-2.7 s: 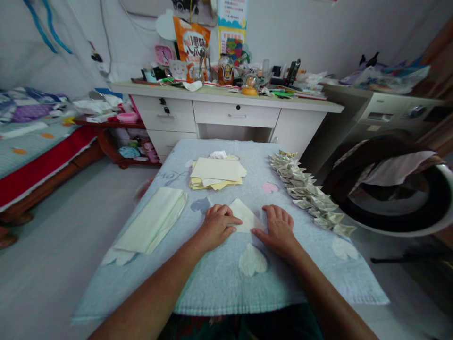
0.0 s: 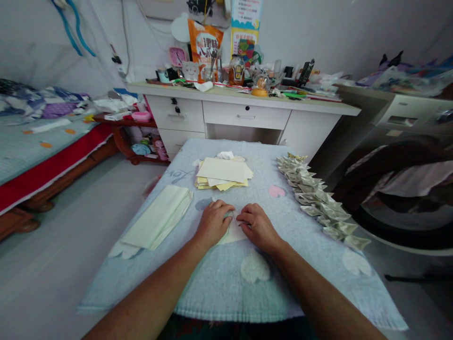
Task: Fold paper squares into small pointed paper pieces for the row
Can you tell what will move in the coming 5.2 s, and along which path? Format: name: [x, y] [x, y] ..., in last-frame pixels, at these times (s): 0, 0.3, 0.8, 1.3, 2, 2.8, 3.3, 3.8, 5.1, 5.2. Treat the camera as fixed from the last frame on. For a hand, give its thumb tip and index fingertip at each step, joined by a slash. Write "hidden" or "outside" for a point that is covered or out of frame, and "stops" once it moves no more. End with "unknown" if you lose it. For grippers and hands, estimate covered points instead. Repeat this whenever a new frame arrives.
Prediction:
left hand: [231, 217]/[236, 211] [231, 218]/[237, 214] [231, 217]/[237, 213] [232, 218]/[237, 211] [233, 219]/[236, 217] [232, 221]/[239, 216] [233, 223]/[236, 224] [232, 248]/[237, 227] [229, 240]/[237, 225] [230, 238]/[237, 226]
right hand: [243, 224]/[235, 222] [243, 227]/[235, 226] [242, 228]/[235, 228] [241, 230]/[235, 228] [247, 230]/[237, 228] [255, 230]/[252, 229] [242, 247]/[239, 228] [242, 241]/[240, 228] stops

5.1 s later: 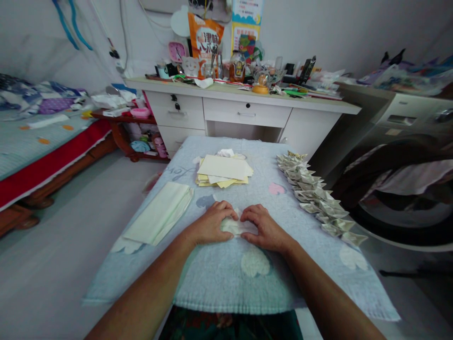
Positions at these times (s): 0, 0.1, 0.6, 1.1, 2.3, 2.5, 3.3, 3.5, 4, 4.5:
left hand: [230, 236]/[238, 221] [230, 234]/[238, 222] [236, 242]/[236, 226] [231, 227]/[238, 225] [232, 220]/[227, 222] [232, 220]/[226, 222] [223, 219]/[228, 218] [222, 221]/[229, 223] [229, 223]/[225, 220] [219, 223]/[222, 220]
right hand: [243, 236]/[240, 223] [244, 235]/[241, 225] [247, 227]/[242, 227] [248, 226]/[240, 225] [247, 217]/[250, 219] [250, 216]/[254, 219] [253, 217]/[252, 214] [250, 220]/[246, 222] [235, 221]/[243, 217] [258, 219]/[262, 205]

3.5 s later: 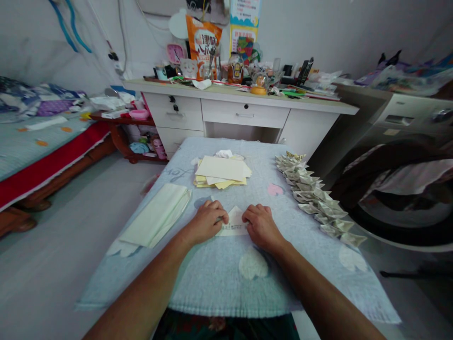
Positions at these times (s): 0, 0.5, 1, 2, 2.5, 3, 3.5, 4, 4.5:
folded cream paper sheet: [236, 223] [233, 220] [237, 222] [236, 220] [241, 205] [265, 196] [240, 214] stops
left hand: [220, 223]/[227, 225] [227, 225]/[223, 222] [217, 225]/[220, 221] [228, 223]/[231, 207] [239, 212]/[239, 204] [240, 222]/[239, 206] [229, 222]/[237, 218] [232, 229]/[236, 224] [232, 219]/[229, 224]
right hand: [248, 222]/[244, 224] [233, 222]/[241, 218] [256, 221]/[261, 207] [247, 219]/[249, 216] [246, 212]/[246, 203] [261, 201]/[262, 199] [249, 218]/[245, 214] [257, 222]/[249, 220] [255, 214]/[255, 215]

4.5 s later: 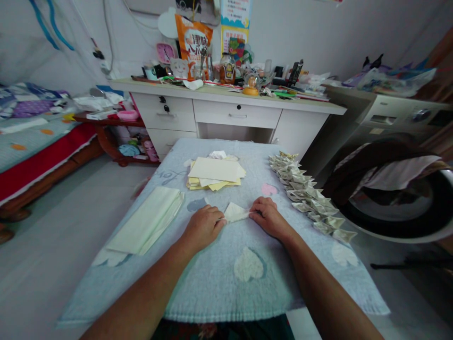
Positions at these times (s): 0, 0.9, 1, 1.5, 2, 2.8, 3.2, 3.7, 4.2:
left hand: [226, 221]/[223, 226] [222, 220]/[218, 224] [222, 220]/[218, 224] [222, 221]/[218, 224] [221, 221]/[234, 217] [217, 224]/[230, 212] [219, 221]/[229, 213] [222, 222]/[229, 213] [219, 224]/[232, 214]
right hand: [250, 214]/[249, 216] [249, 210]/[253, 213] [249, 210]/[253, 213] [249, 209]/[253, 213] [249, 209]/[253, 211] [228, 219]/[234, 216] [224, 220]/[233, 213] [223, 219]/[234, 214] [237, 216]/[247, 207]

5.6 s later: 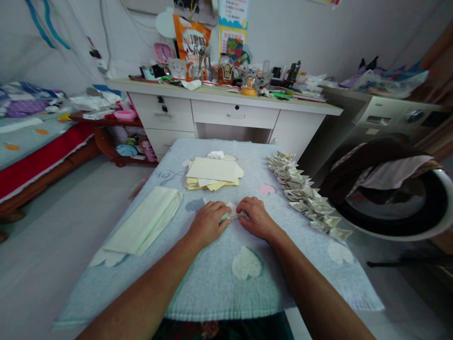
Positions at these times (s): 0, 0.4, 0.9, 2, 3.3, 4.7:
folded cream paper sheet: [232, 212] [235, 204] [233, 203] [237, 205] [234, 214] [238, 221]
left hand: [229, 220]/[233, 213] [225, 210]/[230, 206] [226, 210]/[232, 206] [230, 218]/[230, 195] [223, 208]/[228, 197] [230, 210]/[233, 209]
right hand: [242, 217]/[237, 214] [247, 204]/[250, 207] [233, 206]/[239, 203] [237, 212]/[239, 205] [240, 217]/[234, 210] [232, 214]/[236, 208]

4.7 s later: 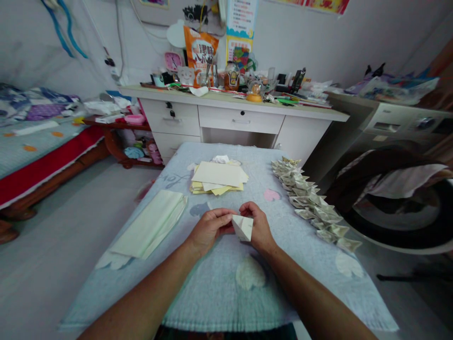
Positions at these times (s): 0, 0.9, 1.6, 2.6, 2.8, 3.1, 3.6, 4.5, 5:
folded cream paper sheet: [243, 227] [239, 226] [236, 228] [235, 229] [233, 229] [233, 225] [236, 218] [234, 214] [232, 212]
left hand: [235, 216]/[238, 215] [234, 213]/[235, 216] [232, 212]/[230, 218] [232, 213]/[229, 219] [229, 211]/[226, 220] [228, 209]/[228, 204] [234, 217]/[235, 210] [233, 217]/[232, 213] [235, 221]/[233, 213]
right hand: [236, 220]/[241, 213] [241, 218]/[239, 222] [239, 217]/[240, 223] [239, 217]/[241, 224] [238, 219]/[240, 226] [239, 215]/[242, 223] [240, 216]/[243, 205] [239, 220]/[236, 220] [240, 222]/[237, 222]

